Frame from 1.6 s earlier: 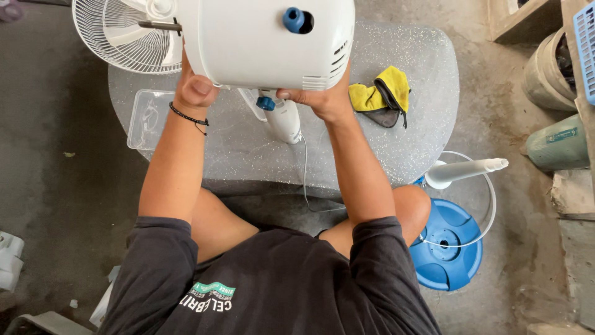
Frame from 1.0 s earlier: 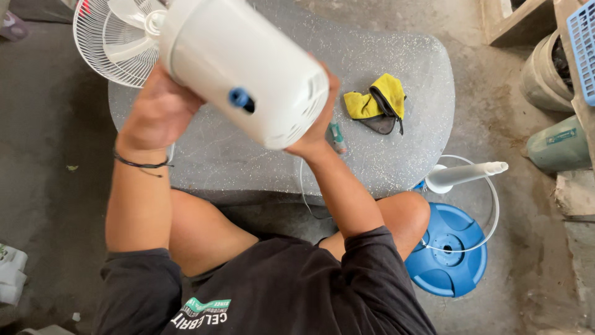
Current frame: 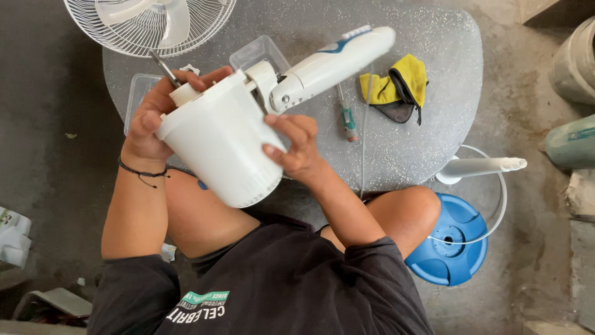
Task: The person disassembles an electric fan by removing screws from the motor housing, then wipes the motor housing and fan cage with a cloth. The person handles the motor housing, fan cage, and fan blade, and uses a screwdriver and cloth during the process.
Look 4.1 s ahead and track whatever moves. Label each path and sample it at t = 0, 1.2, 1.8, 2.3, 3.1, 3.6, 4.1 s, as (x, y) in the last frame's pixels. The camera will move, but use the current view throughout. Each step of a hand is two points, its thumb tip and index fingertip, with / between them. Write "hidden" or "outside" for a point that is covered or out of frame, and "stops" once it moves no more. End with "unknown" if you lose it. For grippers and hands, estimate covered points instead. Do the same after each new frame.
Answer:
white fan motor housing with neck: (223, 138) outside (306, 43) (314, 83) (311, 113) (317, 118) (314, 117)
left hand: (148, 118)/(200, 84) (287, 32)/outside (326, 80)/(252, 21) (309, 107)/(289, 52) (297, 118)/(306, 83) (304, 122)/(311, 87) (301, 116)/(307, 88)
right hand: (263, 143)/(265, 145) (374, 36)/outside (342, 58)/(316, 54) (336, 99)/(314, 95) (340, 115)/(332, 81) (338, 116)/(333, 87) (323, 150)/(338, 91)

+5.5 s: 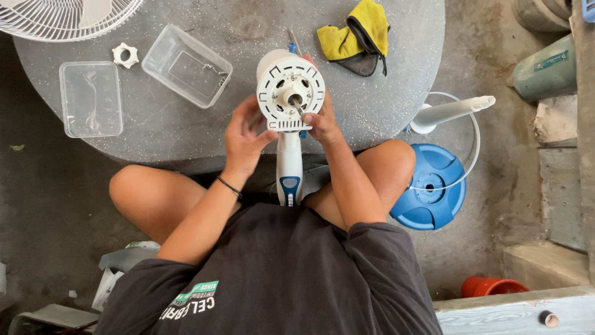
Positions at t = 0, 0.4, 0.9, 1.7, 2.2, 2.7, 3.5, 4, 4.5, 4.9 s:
white fan motor housing with neck: (290, 89) (286, 91) (284, 92) (278, 96) (276, 98) (278, 101) (290, 104) (295, 103) (295, 104) (288, 102)
left hand: (271, 136)/(254, 101) (269, 136)/(254, 76) (247, 121)/(248, 66) (255, 117)/(253, 67) (252, 118)/(254, 68) (253, 121)/(255, 71) (263, 106)/(275, 66) (264, 110)/(275, 68) (273, 133)/(264, 67) (264, 128)/(261, 66)
right hand: (305, 118)/(307, 60) (301, 120)/(305, 62) (299, 123)/(303, 62) (294, 128)/(298, 63) (304, 116)/(298, 67) (302, 99)/(284, 64) (314, 99)/(303, 56) (322, 98)/(310, 61) (326, 99)/(308, 64) (318, 127)/(304, 62)

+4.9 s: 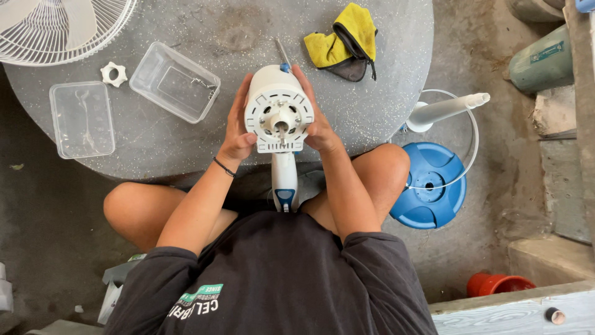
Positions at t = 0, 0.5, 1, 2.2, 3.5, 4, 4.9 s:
white fan motor housing with neck: (279, 108) (270, 108) (266, 93) (264, 77) (261, 34) (256, 28) outside
left hand: (256, 136)/(250, 74) (261, 141)/(249, 74) (267, 134)/(263, 88) (266, 118)/(237, 59) (273, 131)/(251, 112) (259, 125)/(229, 101) (256, 3)/outside
right hand: (309, 131)/(293, 67) (291, 135)/(294, 71) (283, 110)/(297, 59) (278, 122)/(291, 50) (297, 112)/(285, 68) (259, 89)/(294, 57) outside

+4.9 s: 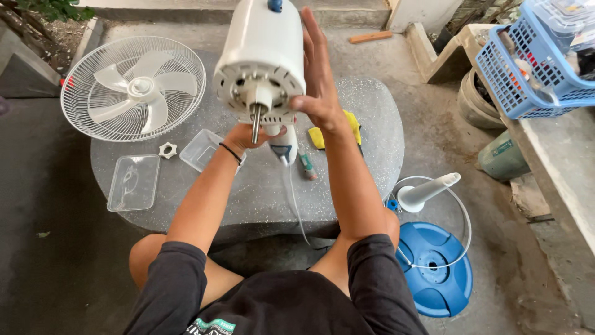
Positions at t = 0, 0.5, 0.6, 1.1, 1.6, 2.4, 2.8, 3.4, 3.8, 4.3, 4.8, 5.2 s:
white fan motor housing with neck: (262, 61) (271, 76) (272, 77) (254, 60) (261, 86) (259, 77) (269, 84) (253, 103) (260, 125) (252, 125) (255, 122) (250, 120)
left hand: (285, 131)/(289, 118) (258, 127)/(250, 83) (237, 138)/(219, 74) (196, 58)/(191, 29) (202, 95)/(209, 38) (238, 115)/(208, 44) (250, 115)/(231, 66) (224, 166)/(212, 141) (182, 206)/(173, 193) (184, 215)/(176, 202) (152, 208)/(143, 197) (139, 204)/(127, 194)
right hand: (292, 111)/(308, 17) (255, 126)/(321, 70) (247, 127)/(320, 80) (246, 107)/(321, 61) (289, 96)/(304, 44) (295, 95)/(317, 40) (249, 149)/(262, 120) (260, 178)/(264, 162) (269, 189)/(277, 177) (265, 189)/(276, 179) (274, 180)/(287, 164) (324, 146)/(329, 140)

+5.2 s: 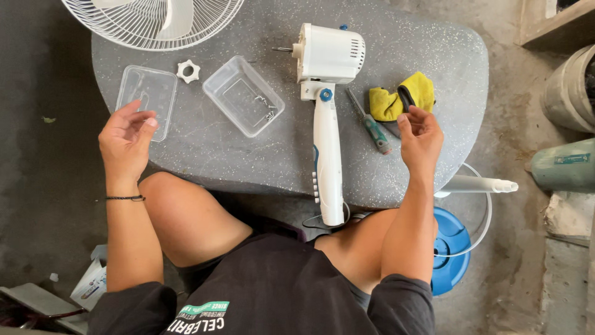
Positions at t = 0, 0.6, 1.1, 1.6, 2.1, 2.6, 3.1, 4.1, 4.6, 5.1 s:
white wire fan cage with open hub: (153, 13) (153, 13) (153, 13) (153, 13) outside outside outside (408, 39) (391, 54) (319, 28)
translucent white fan blade: (173, 15) (173, 15) (173, 15) (173, 15) outside outside outside (367, 29) (359, 35) (473, 51)
round white blade cap: hidden hidden hidden hidden hidden hidden hidden hidden (358, 105) (287, 90)
left hand: (155, 122)/(141, 103) (166, 72)/(158, 62) (163, 56)/(158, 52) (140, 28)/(113, 19) (110, 36)/(107, 34) (107, 14)/(97, 18) outside (252, 79)/(239, 55) (254, 91)/(241, 71) (163, 102)/(143, 80)
right hand: (402, 116)/(411, 108) (404, 114)/(416, 106) (394, 107)/(409, 95) (395, 106)/(409, 96) (396, 108)/(411, 97) (394, 110)/(409, 100) (391, 111)/(406, 100) (348, 59)/(369, 11) (342, 60)/(374, 12) (467, 49)/(514, 41)

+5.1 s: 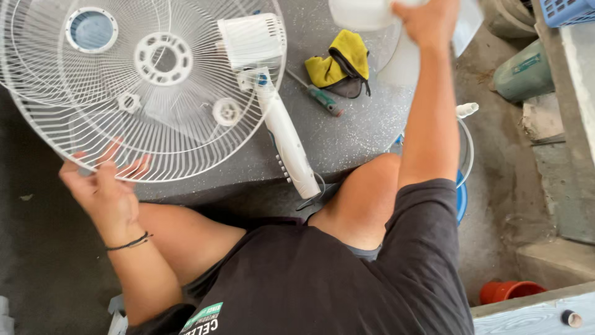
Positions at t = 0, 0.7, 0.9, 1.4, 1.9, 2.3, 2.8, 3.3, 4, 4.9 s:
white wire fan cage with open hub: (162, 59) (147, 67) (156, 67) (133, 59) (92, 68) (95, 65) (90, 77) (47, 80) (91, 94) (54, 96)
translucent white fan blade: (390, 11) (353, 41) stops
round white blade cap: (226, 112) (214, 108) (184, 115) (365, 7) (348, 36) (314, 59) stops
yellow and gray cloth: (340, 63) (340, 63) (340, 63) (340, 63) (340, 63) (340, 63) (334, 70) (327, 69) (30, 133) (88, 120)
left hand: (108, 165)/(81, 152) (120, 170)/(93, 159) (124, 169)/(98, 159) (104, 175)/(70, 164) (106, 182)/(73, 179) (108, 177)/(77, 171) (111, 185)/(77, 180) (98, 183)/(64, 175) (88, 181)/(81, 157) (80, 187)/(67, 159)
right hand: (386, 12)/outside (320, 39)/(327, 11) (231, 126)/(206, 102) outside (365, 27)/(368, 30) (320, 92)/(326, 78) (342, 88)/(344, 83) (372, 45)/(358, 41) (120, 153)/(75, 137) (131, 133)/(99, 119)

